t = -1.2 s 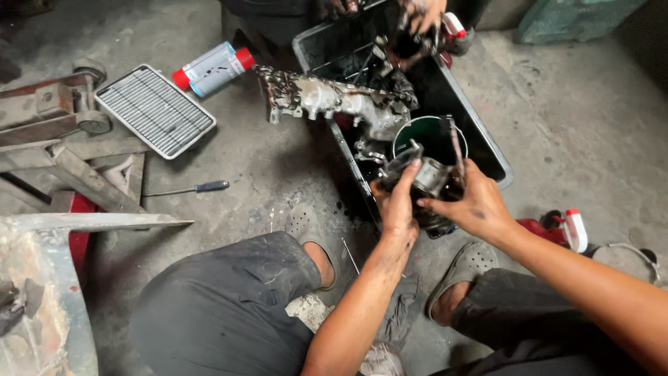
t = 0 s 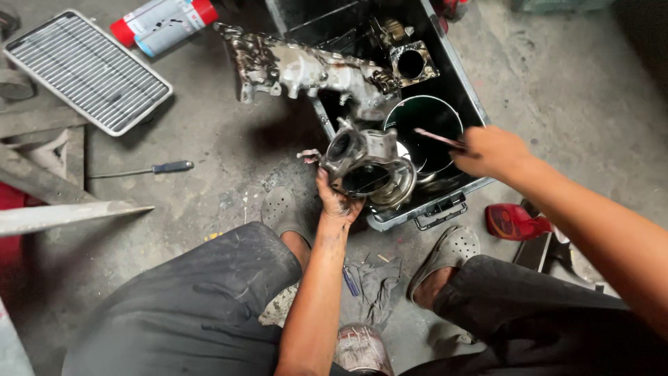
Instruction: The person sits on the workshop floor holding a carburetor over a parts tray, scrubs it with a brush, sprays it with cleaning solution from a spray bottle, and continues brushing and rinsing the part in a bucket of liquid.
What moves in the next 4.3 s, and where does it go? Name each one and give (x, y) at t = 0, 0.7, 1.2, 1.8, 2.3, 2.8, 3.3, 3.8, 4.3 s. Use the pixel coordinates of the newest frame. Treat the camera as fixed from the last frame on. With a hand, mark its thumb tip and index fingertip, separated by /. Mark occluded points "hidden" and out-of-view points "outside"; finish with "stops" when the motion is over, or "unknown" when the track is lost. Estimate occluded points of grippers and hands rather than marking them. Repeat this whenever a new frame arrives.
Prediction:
metal carburetor body: (365, 167) (368, 170) (394, 152) (384, 155) (381, 164) stops
pink toothbrush: (444, 140) (463, 153) (481, 166) (429, 209) (398, 200) (396, 205) (392, 205) (394, 204) (399, 204)
left hand: (322, 168)/(352, 150) (319, 167)/(355, 153) (351, 152)/(389, 140) (347, 162)/(381, 142) (338, 167)/(370, 147) (342, 169)/(369, 150) (344, 169)/(369, 152) (348, 166)/(375, 149) (351, 164)/(373, 146)
right hand: (453, 156)/(464, 151) (411, 157)/(411, 153) (495, 185)/(500, 181) (448, 236)/(442, 213) (420, 236)/(406, 200) (418, 237)/(402, 204) (411, 240)/(395, 208) (410, 231)/(394, 209) (418, 233)/(399, 204)

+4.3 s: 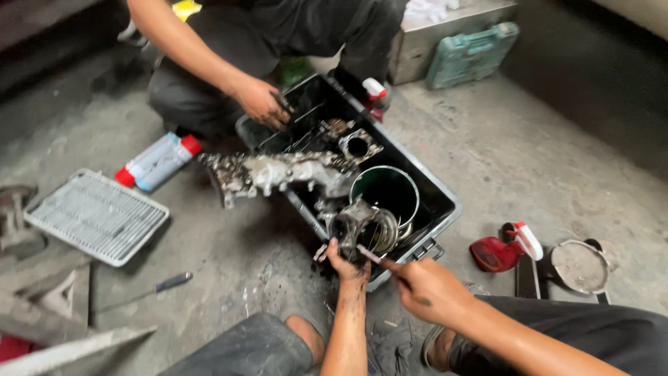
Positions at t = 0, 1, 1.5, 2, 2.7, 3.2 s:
metal carburetor body: (360, 229) (366, 230) stops
left hand: (332, 237)/(348, 218) (332, 235)/(353, 217) (337, 228)/(358, 212) stops
right hand: (399, 281)/(376, 259) (407, 285)/(384, 260) (400, 279)/(382, 253) (395, 271)/(385, 253) (400, 261)/(387, 244) (403, 273)/(386, 251)

